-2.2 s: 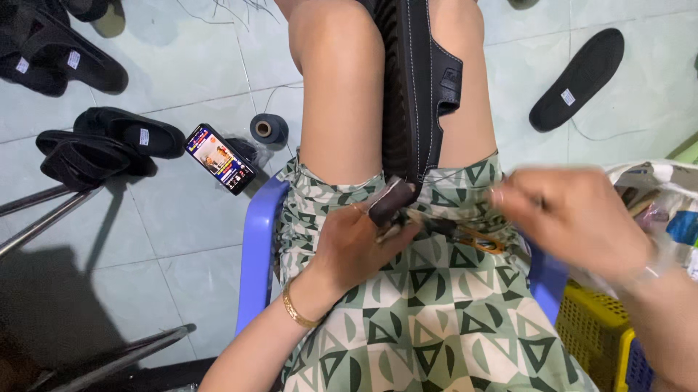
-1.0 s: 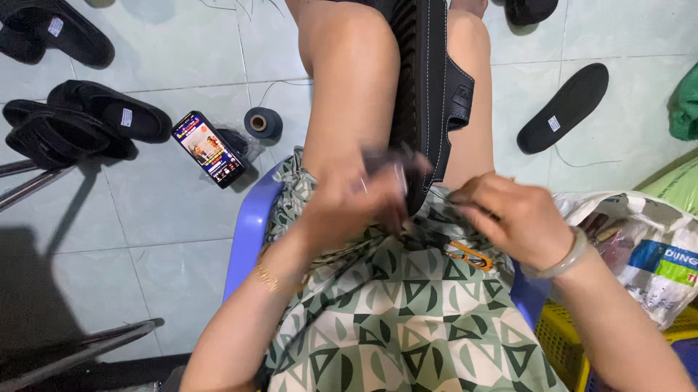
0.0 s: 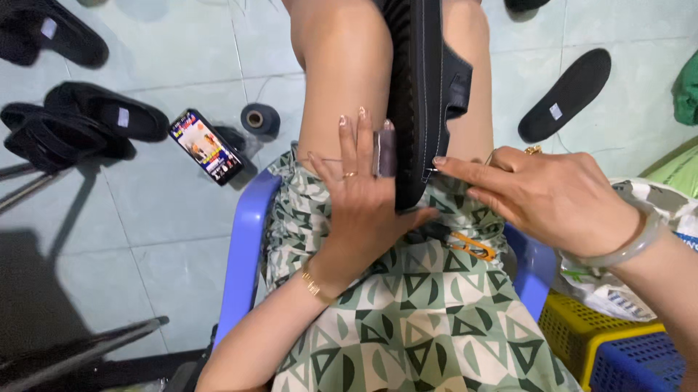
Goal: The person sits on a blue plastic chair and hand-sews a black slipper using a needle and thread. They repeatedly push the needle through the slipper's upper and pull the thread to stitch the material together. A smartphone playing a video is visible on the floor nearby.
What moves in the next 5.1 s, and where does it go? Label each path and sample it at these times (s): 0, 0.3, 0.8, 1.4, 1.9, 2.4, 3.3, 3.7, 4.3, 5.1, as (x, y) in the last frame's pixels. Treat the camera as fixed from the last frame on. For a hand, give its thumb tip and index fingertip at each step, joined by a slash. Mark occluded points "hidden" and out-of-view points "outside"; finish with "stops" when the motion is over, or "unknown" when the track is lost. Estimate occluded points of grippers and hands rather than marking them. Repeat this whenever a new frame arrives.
sewing awl needle: (438, 171) (435, 174) (438, 174) (441, 174) (436, 174) hidden hidden hidden (607, 116) (435, 165)
dark sewing thread: (322, 159) (322, 159) (322, 159) (318, 166) (315, 172) (327, 168) (326, 166) (339, 154) (360, 134) (326, 144)
left hand: (433, 222)/(391, 133) (423, 203)/(392, 162) (407, 182)/(392, 130) (407, 201)/(382, 166) (399, 187)/(384, 188) (418, 195)/(398, 175) (419, 217)/(383, 184) (399, 167)/(410, 170) (249, 29)/(267, 47) (433, 211)/(401, 126)
right hand: (475, 202)/(443, 169) (475, 199)/(442, 170) (493, 178)/(423, 147) (445, 189)/(436, 151) (459, 183)/(435, 152) (549, 224)/(533, 193) (506, 238)/(480, 231) (478, 211)/(465, 191) (556, 131)/(563, 152) (477, 194)/(444, 160)

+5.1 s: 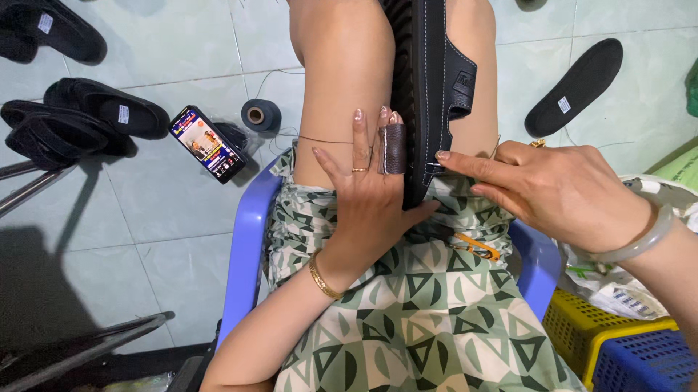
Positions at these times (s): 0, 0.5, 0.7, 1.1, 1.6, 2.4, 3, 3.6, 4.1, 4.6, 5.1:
sewing awl needle: (438, 166) (440, 165) (440, 165) (441, 165) (440, 165) (447, 166) (559, 229) (483, 196) (491, 193) (499, 191) (507, 189)
dark sewing thread: (325, 140) (325, 140) (325, 140) (325, 140) (311, 172) (321, 155) (330, 160) (334, 173) (339, 172) (352, 134) (371, 83)
left hand: (436, 211)/(403, 125) (416, 199)/(401, 128) (406, 194)/(397, 128) (427, 196)/(400, 135) (409, 208)/(397, 181) (398, 182)/(403, 157) (434, 200)/(402, 188) (431, 206)/(401, 172) (428, 203)/(402, 199) (404, 145)/(408, 153) outside
right hand: (481, 196)/(448, 161) (511, 167)/(424, 147) (463, 165)/(420, 141) (457, 180)/(434, 141) (458, 175)/(441, 142) (454, 181)/(441, 144) (544, 224)/(530, 220) (448, 203)/(459, 204) (487, 176)/(490, 171) (512, 195)/(504, 187) (465, 194)/(487, 204)

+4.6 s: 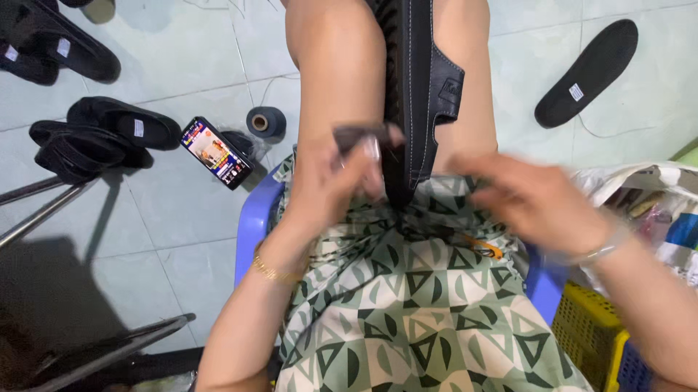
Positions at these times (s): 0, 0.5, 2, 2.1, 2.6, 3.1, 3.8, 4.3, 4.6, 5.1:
black slipper with white stitching: (418, 98) (418, 98) (417, 100) (417, 99) (410, 90) (383, 99) (406, 80) (416, 92) stops
sewing awl needle: (483, 190) (491, 187) (419, 161) (420, 160) (419, 156) hidden hidden (437, 162) (438, 164) (449, 164)
dark sewing thread: (339, 139) (350, 90) (318, 152) (318, 152) (318, 152) (318, 152) (318, 152) (390, 168) (403, 168) (425, 168)
left hand: (377, 151)/(386, 157) outside (415, 198)/(386, 180) (409, 192)/(387, 166) (377, 176)/(383, 155) (353, 267)/(384, 151) (410, 157)/(475, 127) (370, 182)/(362, 194) (399, 196)/(404, 191) (417, 189)/(395, 130)
right hand: (500, 193)/(494, 185) (450, 194)/(472, 203) (464, 175)/(425, 158) (481, 168)/(426, 154) (435, 161)/(403, 133) (384, 220)/(404, 198) (421, 182)/(433, 186) (443, 176)/(433, 146) (443, 180)/(427, 143) (502, 178)/(447, 150)

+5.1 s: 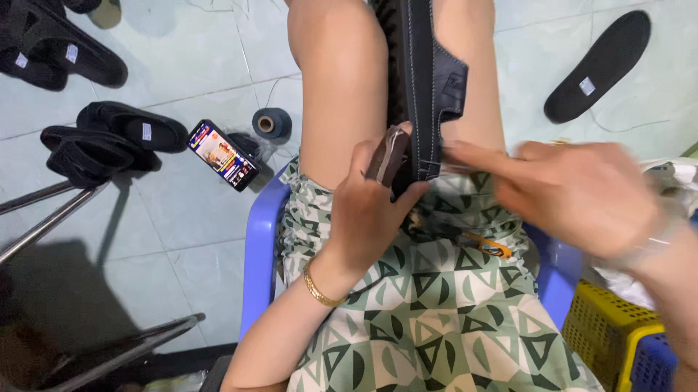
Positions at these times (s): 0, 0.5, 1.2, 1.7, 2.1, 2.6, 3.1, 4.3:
sewing awl needle: (458, 167) (496, 150) hidden hidden (475, 186) (437, 157) (430, 159) (442, 159)
dark sewing thread: (433, 170) (456, 169) (478, 177) (416, 136) (369, 105) (349, 148) (329, 162) hidden
left hand: (426, 192)/(402, 133) (420, 214)/(381, 238) (432, 198)/(396, 214) (394, 128)/(403, 126) outside/(341, 3) (284, 137)/(230, 110) (430, 202)/(390, 140) (414, 247)/(418, 224)
right hand: (513, 180)/(455, 152) (478, 157)/(474, 157) (545, 231)/(536, 235) (526, 183)/(513, 170) (444, 179)/(465, 194) (474, 184)/(445, 153) (471, 175)/(434, 154) (450, 173)/(436, 141)

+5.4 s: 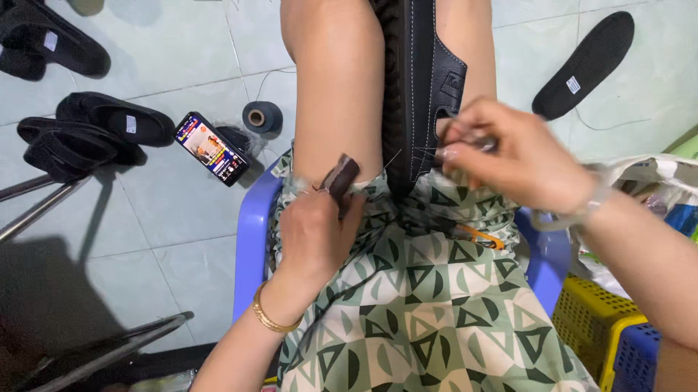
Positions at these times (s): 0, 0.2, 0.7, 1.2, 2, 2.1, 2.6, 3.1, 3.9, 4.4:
black slipper with white stitching: (419, 93) (419, 93) (419, 93) (419, 93) (409, 92) (414, 98) (420, 138) (413, 153) (416, 143) (423, 134)
sewing awl needle: (469, 145) (451, 156) (461, 151) (471, 145) (468, 94) (477, 113) (494, 167) (424, 221) (425, 215) (436, 214)
dark sewing thread: (393, 158) (392, 158) (457, 151) (342, 90) (321, 156) (321, 156) (321, 156) (344, 214) hidden hidden
left hand: (357, 200)/(343, 188) (387, 204)/(357, 175) (363, 216)/(358, 207) outside (417, 178)/(380, 181) (421, 193)/(384, 203) (416, 252)/(386, 267) (233, 200)/(198, 207) (413, 251)/(397, 149) (424, 248)/(414, 146)
right hand: (457, 154)/(455, 152) (440, 170)/(439, 166) (545, 144)/(545, 114) (434, 147)/(461, 162) (434, 111)/(468, 72) (441, 125)/(474, 90) (489, 183)/(500, 154) (462, 250)/(431, 222) (463, 246)/(431, 214) (481, 208)/(419, 191)

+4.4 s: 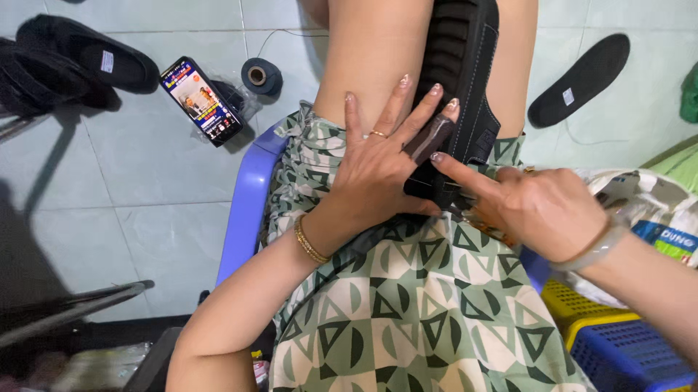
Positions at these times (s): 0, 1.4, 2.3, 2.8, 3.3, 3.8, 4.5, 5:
sewing awl needle: (456, 189) (453, 189) (465, 192) (490, 211) (461, 201) (496, 188) (547, 169) (454, 178)
dark sewing thread: hidden (349, 119) (366, 129) (346, 115) (343, 114) (357, 117) (381, 121) (421, 176)
left hand: (437, 224)/(455, 111) (395, 195)/(410, 171) (448, 212)/(421, 184) (425, 233)/(424, 188) (433, 230)/(388, 235) (431, 196)/(439, 197) outside/(292, 18) (440, 226)/(418, 109)
right hand: (502, 189)/(444, 163) (467, 210)/(457, 171) (479, 213)/(455, 169) (501, 214)/(491, 217) (458, 206)/(462, 211) (532, 209)/(520, 177) (524, 181)/(531, 168) (495, 204)/(465, 176)

